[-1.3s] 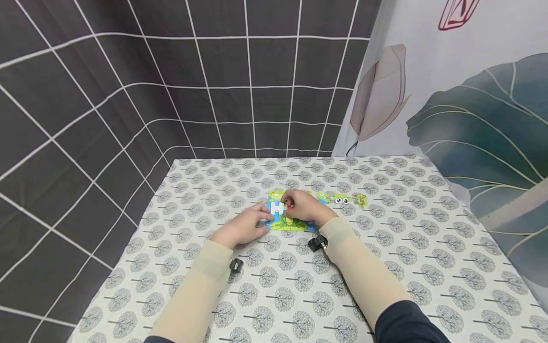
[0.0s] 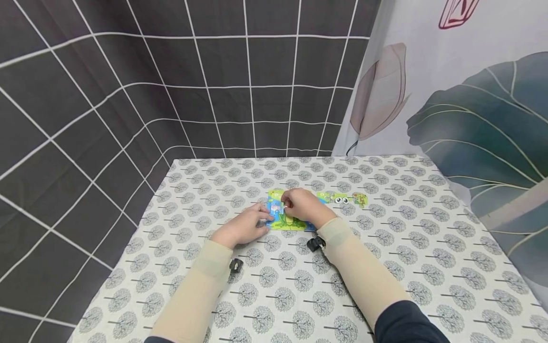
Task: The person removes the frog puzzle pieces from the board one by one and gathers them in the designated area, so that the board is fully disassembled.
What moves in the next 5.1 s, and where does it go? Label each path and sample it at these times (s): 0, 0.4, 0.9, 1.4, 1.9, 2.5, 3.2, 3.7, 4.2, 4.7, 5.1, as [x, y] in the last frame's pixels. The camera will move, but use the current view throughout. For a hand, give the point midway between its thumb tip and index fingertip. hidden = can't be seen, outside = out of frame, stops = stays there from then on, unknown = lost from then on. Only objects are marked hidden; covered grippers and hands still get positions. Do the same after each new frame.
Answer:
blue puzzle piece with pink flower: [277, 207] [276, 207] [277, 207] [280, 207] [291, 205] [303, 206] [318, 207] [323, 210] stops
right hand: [287, 208] [288, 208] [289, 208] [291, 207] [301, 204] [314, 206] [329, 208] [335, 212] [335, 213] [335, 213] [331, 210]

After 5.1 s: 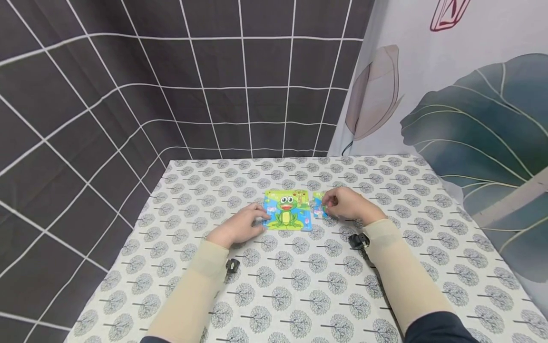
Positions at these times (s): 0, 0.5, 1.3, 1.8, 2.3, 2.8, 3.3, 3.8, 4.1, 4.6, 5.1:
puzzle piece with frog mouth: [286, 209] [286, 209] [286, 209] [287, 208] [287, 208] [286, 208] [287, 207] [289, 206] [291, 206] [306, 206] [319, 207]
left hand: [272, 224] [274, 222] [285, 225] stops
right hand: [327, 209] [310, 207] [294, 210] [293, 211] [294, 209] [294, 205] [295, 205] [297, 203] [299, 203] [313, 204] [328, 204]

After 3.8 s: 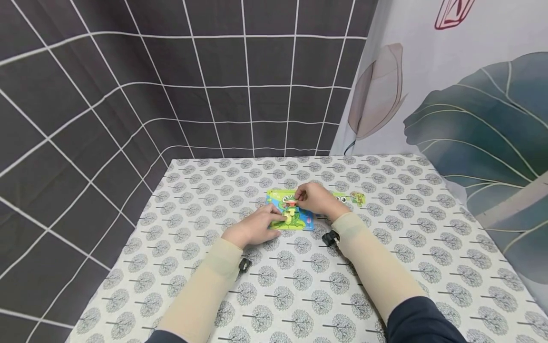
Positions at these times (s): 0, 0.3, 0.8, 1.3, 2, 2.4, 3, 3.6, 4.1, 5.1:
puzzle piece with frog mouth: [291, 206] [294, 205] [308, 205] [322, 207] [337, 211] [341, 213] [342, 213] [342, 213] [341, 214] hidden
left hand: [287, 227] [287, 227] [287, 227] [287, 227] [287, 227] [287, 227] [287, 227] [288, 227] [287, 224] [301, 226]
right hand: [299, 203] [301, 203] [315, 203] [330, 204] [346, 211] [351, 212] [351, 213] [351, 212] [341, 207] [309, 207]

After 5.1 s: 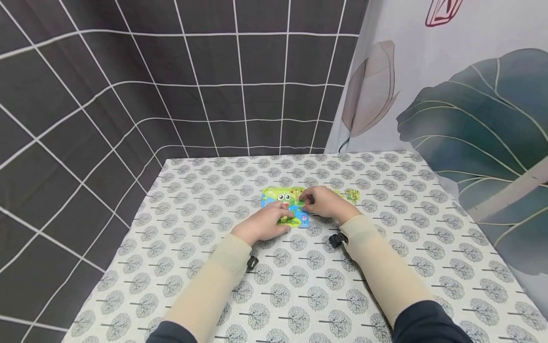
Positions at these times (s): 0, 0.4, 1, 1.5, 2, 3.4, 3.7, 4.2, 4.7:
blue and green puzzle piece: [298, 207] [298, 207] [298, 205] [296, 205] [296, 205] [309, 202] [316, 201] [327, 202] [339, 203]
right hand: [305, 205] [304, 206] [305, 206] [304, 201] [306, 199] [319, 197] [327, 197] [338, 197] [352, 197]

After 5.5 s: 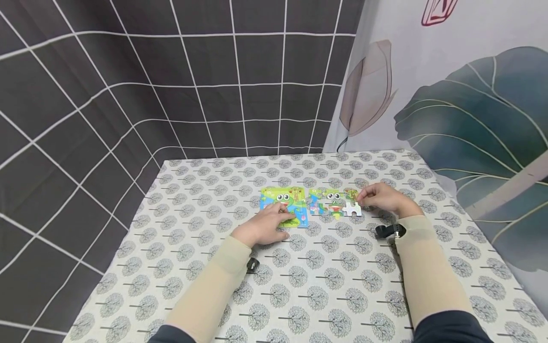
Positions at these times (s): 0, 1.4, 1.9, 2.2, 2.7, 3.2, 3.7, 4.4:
left hand: [297, 227] [296, 225] [279, 216] [268, 216] stops
right hand: [363, 204] [362, 204] [346, 200] [332, 199] [306, 202] [289, 208] [280, 212] [278, 220]

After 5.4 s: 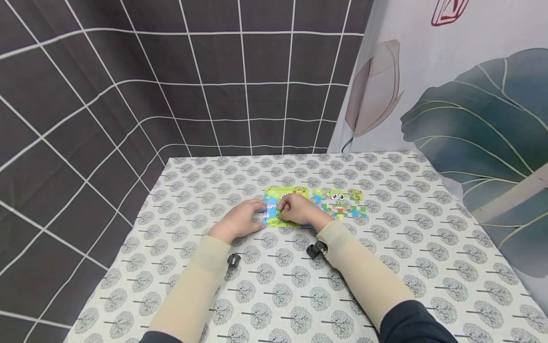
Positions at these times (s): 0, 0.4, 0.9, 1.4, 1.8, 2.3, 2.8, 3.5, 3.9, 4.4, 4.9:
blue corner puzzle piece with green edge: [272, 218] [273, 215] [274, 215] [274, 214] [277, 214] [295, 215] [309, 219] [321, 227] stops
right hand: [282, 216] [283, 215] [284, 214] [286, 214] [290, 214] [306, 217] [321, 221] [331, 228] stops

